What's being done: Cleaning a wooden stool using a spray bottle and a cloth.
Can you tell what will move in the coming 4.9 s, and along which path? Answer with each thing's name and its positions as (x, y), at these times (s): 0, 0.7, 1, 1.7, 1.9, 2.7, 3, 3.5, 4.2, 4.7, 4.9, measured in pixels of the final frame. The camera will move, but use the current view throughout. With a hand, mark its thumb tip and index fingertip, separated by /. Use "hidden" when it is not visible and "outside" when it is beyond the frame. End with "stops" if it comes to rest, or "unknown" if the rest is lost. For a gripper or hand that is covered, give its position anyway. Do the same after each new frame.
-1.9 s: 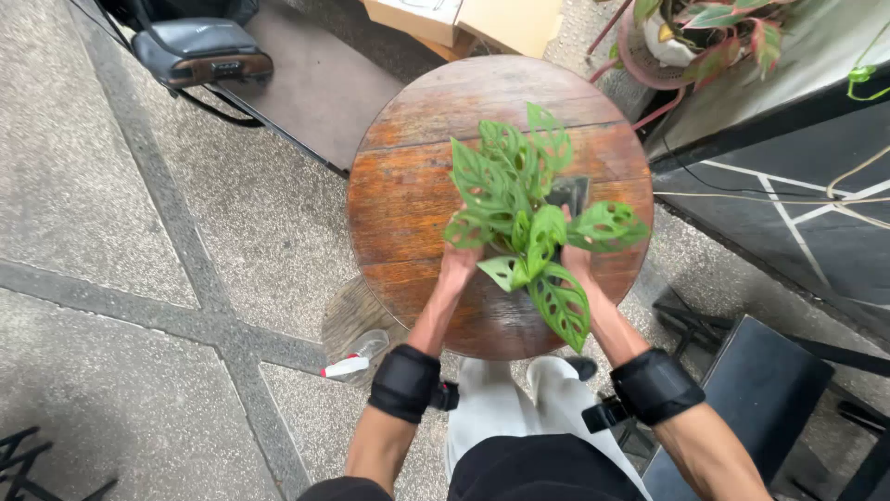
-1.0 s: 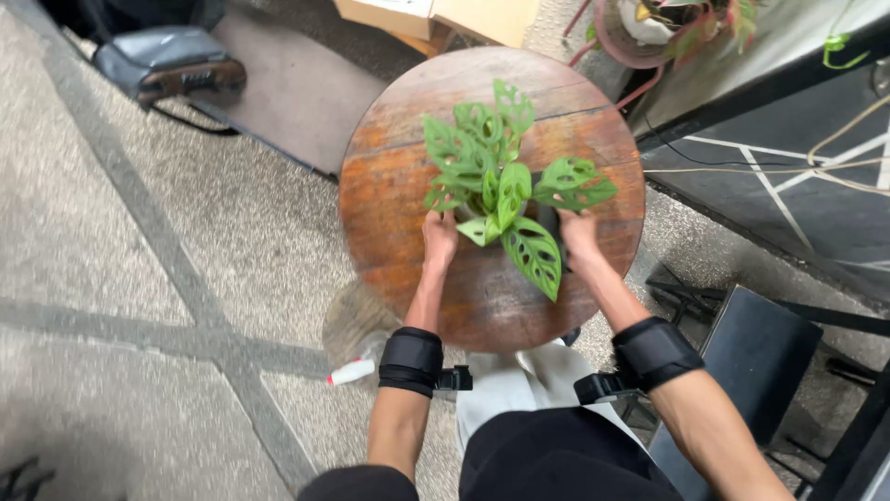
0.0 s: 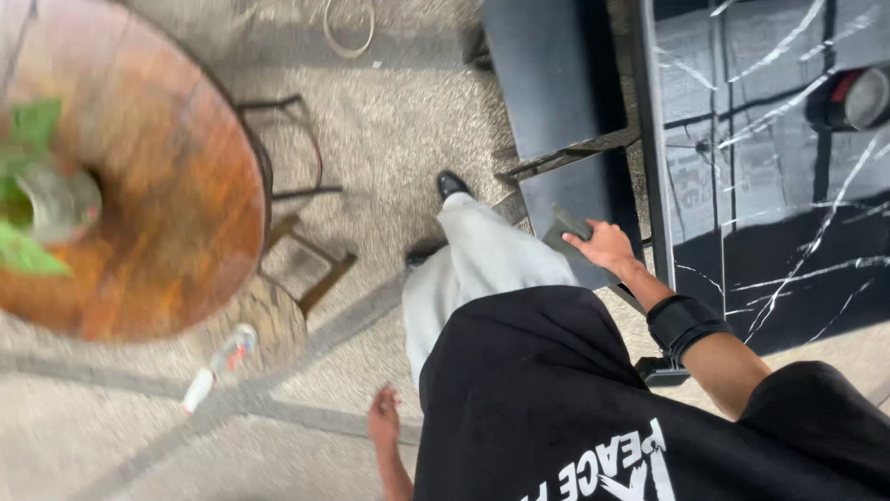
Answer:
dark green cloth: (567, 231) (562, 185) (643, 230) (703, 284) (708, 301) (520, 296) (382, 272) (371, 264) (417, 265) (415, 259) (393, 263)
round wooden stool: (261, 323) (261, 323) (261, 323) (261, 323) (261, 323) (261, 323) (261, 323) (335, 348) (364, 335) (385, 320) (380, 323)
black square metal-legged stool: (584, 216) (584, 216) (604, 224) (662, 271) (673, 278) (750, 281) (750, 281) hidden hidden hidden hidden
left hand: (390, 391)/(388, 383) (470, 275)/(468, 266) (549, 261)/(529, 244) (593, 288)/(578, 283) (599, 296)/(581, 286) (424, 328)/(424, 322) (364, 352)/(376, 351) (356, 329)/(368, 319) (429, 339)/(439, 333) (440, 333)/(458, 330) (408, 347)/(410, 357)
right hand: (562, 239)/(581, 226) (565, 192)/(576, 179) (641, 214)/(665, 215) (704, 262)/(716, 261) (711, 274)/(718, 272) (508, 290)/(516, 284) (345, 264)/(359, 262) (344, 262)/(352, 258) (396, 269)/(404, 264) (400, 270)/(409, 262) (391, 267)/(380, 246)

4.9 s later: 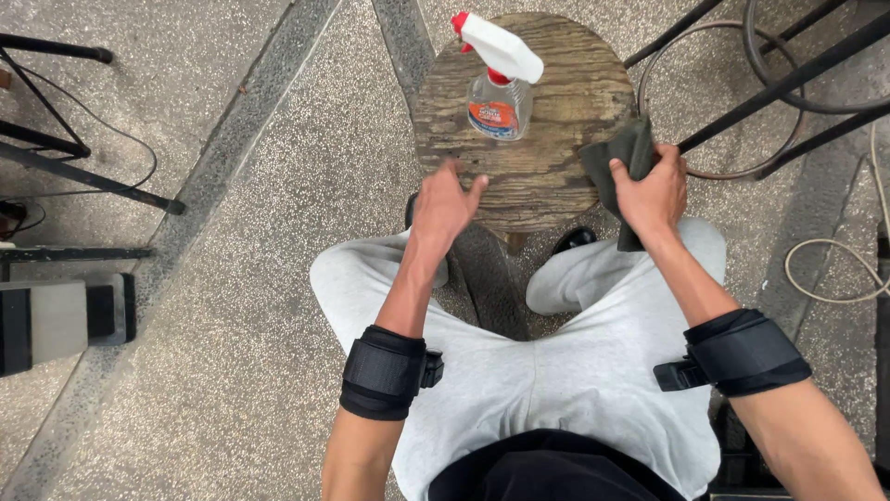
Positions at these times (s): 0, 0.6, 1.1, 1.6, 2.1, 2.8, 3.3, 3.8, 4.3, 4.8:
dark green cloth: (620, 170) (565, 149) (565, 149) (569, 147) (569, 146) (566, 146) (570, 149) (669, 87) (624, 147) (617, 147)
spray bottle with white and red trigger: (498, 86) (479, 71) (395, 241) (419, 233) (452, 212) (452, 181) (480, 215) (488, 241) (518, 238) (506, 235)
left hand: (485, 180)/(457, 166) (507, 71)/(459, 19) (422, 213)/(408, 210) (454, 204)/(440, 194) (496, 179)/(479, 180) (489, 132)/(476, 139) (516, 187)/(499, 188) (515, 224)/(500, 219) (550, 231)/(526, 210) (543, 209)/(523, 219)
right hand: (616, 164)/(656, 153) (564, 166)/(596, 140) (565, 168)/(597, 141) (568, 164)/(600, 140) (570, 163)/(602, 138) (567, 162)/(599, 137) (563, 157)/(597, 127) (664, 89)/(711, 68) (597, 124)/(664, 104) (593, 124)/(652, 108)

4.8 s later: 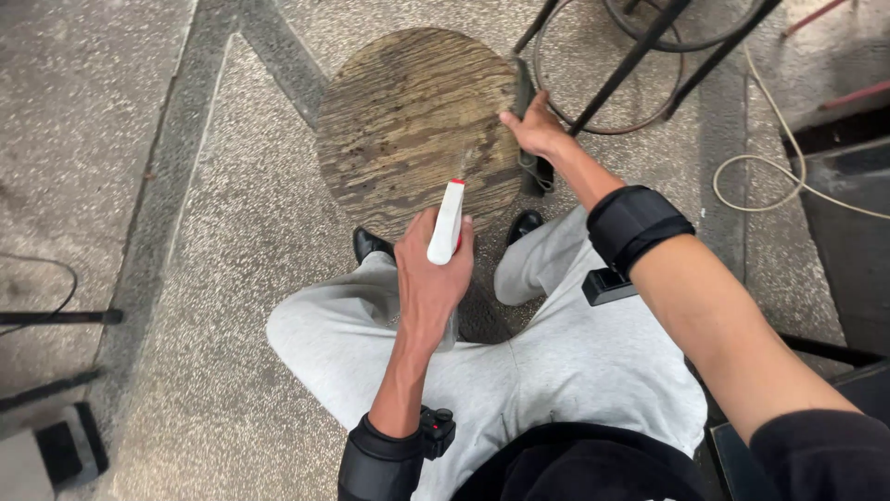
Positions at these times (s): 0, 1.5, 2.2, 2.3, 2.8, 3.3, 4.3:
spray bottle with white and red trigger: (445, 248) (376, 338) (319, 332) (313, 324) (329, 280) (360, 274) (437, 209)
left hand: (467, 217)/(451, 231) (399, 304)/(388, 305) (333, 297)/(326, 305) (330, 281)/(323, 283) (344, 238)/(338, 260) (386, 234)/(370, 231) (464, 177)/(448, 185)
right hand: (501, 116)/(550, 88) (522, 120)/(566, 100) (523, 117)/(567, 97) (523, 115)/(567, 96) (520, 116)/(564, 95) (519, 117)/(560, 99) (512, 118)/(549, 102)

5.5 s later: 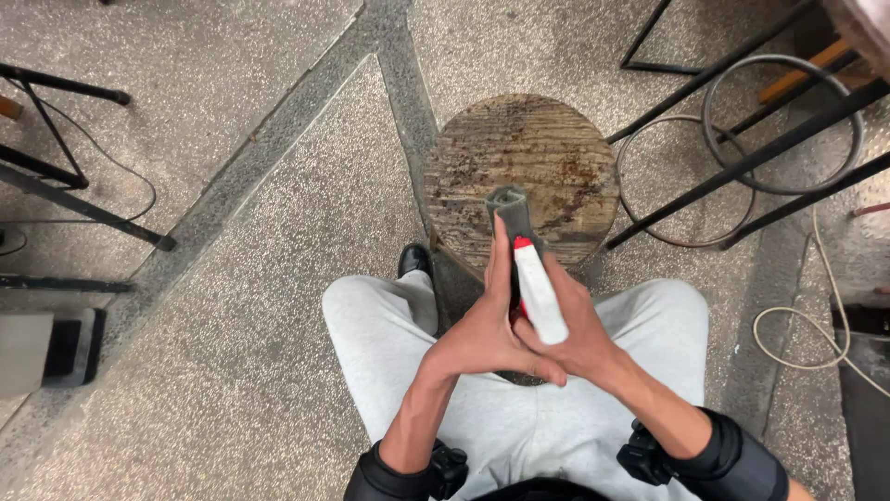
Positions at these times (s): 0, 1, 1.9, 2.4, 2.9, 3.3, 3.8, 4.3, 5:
dark green cloth: (509, 220) (406, 202) (386, 212) (320, 270) (298, 293) (322, 260) (337, 255) (313, 277) (294, 292)
spray bottle with white and red trigger: (537, 295) (667, 351) (683, 333) (616, 331) (638, 330) (659, 352) (711, 368) (606, 333) (575, 319)
left hand: (559, 384)/(492, 218) (403, 206)/(387, 192) (387, 222)/(371, 208) (321, 280)/(302, 267) (294, 302)/(276, 293) (324, 269)/(300, 254) (340, 267)/(317, 253) (312, 285)/(288, 272) (293, 301)/(270, 290)
right hand: (515, 326)/(522, 257) (648, 316)/(641, 312) (675, 300)/(666, 280) (590, 320)/(583, 303) (605, 303)/(606, 292) (624, 336)/(620, 316) (672, 334)/(679, 324) (576, 335)/(577, 310) (543, 314)/(542, 290)

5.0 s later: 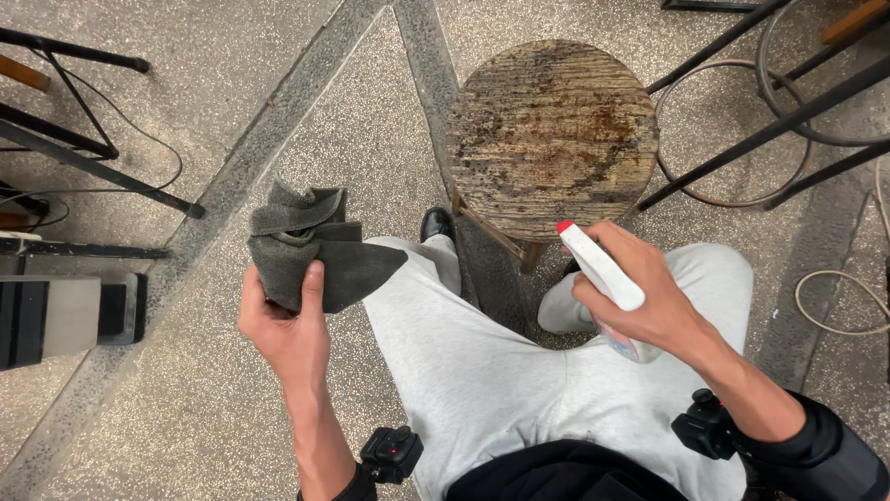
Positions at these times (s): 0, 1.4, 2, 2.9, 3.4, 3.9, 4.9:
dark green cloth: (316, 253) (388, 232) (413, 255) (386, 248) (375, 254) (390, 250) (378, 257)
spray bottle with white and red trigger: (612, 289) (608, 261) (667, 317) (640, 284) (682, 315) (747, 354) (749, 297)
left hand: (315, 263)/(291, 251) (389, 247)/(360, 222) (414, 267)/(391, 240) (384, 263)/(357, 244) (376, 267)/(352, 251) (387, 265)/(363, 249) (378, 270)/(353, 254)
right hand: (577, 283)/(577, 257) (596, 238)/(592, 228) (647, 279)/(641, 266) (606, 273)/(610, 251) (646, 308)/(646, 283) (727, 331)/(729, 312) (764, 259)/(756, 240)

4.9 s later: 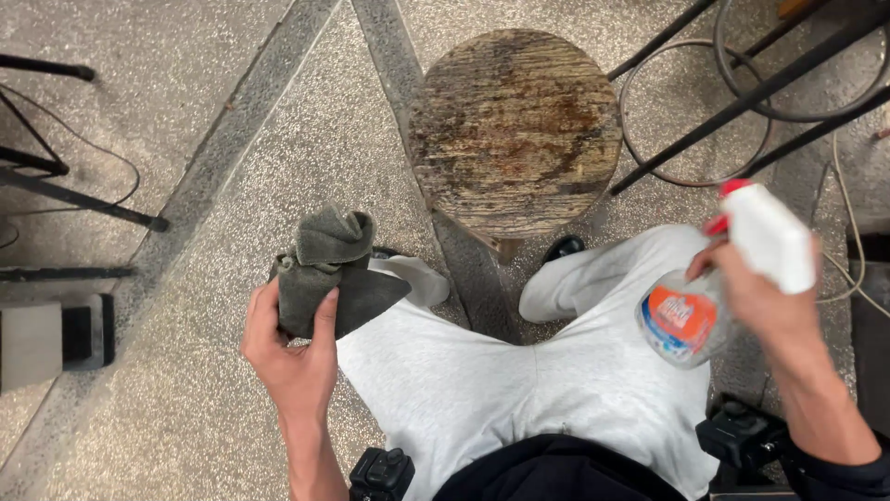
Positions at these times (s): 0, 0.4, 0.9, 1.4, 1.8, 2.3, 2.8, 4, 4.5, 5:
dark green cloth: (331, 276) (316, 285) (317, 282) (310, 287) (313, 280) (321, 269) (323, 271) hidden hidden (469, 219)
spray bottle with white and red trigger: (712, 281) (671, 279) (647, 315) (630, 303) (676, 324) (666, 327) (715, 274) (784, 305) outside outside
left hand: (332, 289)/(303, 276) (318, 300)/(286, 286) (319, 296)/(287, 281) (311, 303)/(279, 291) (317, 294)/(285, 282) (321, 283)/(292, 273) (318, 287)/(289, 276) unknown
right hand: (724, 242)/(716, 223) (655, 254)/(655, 231) (630, 304)/(619, 273) (630, 283)/(619, 243) (648, 320)/(646, 297) (643, 315)/(643, 299) (721, 231)/(715, 220) (768, 295)/(811, 257) outside outside

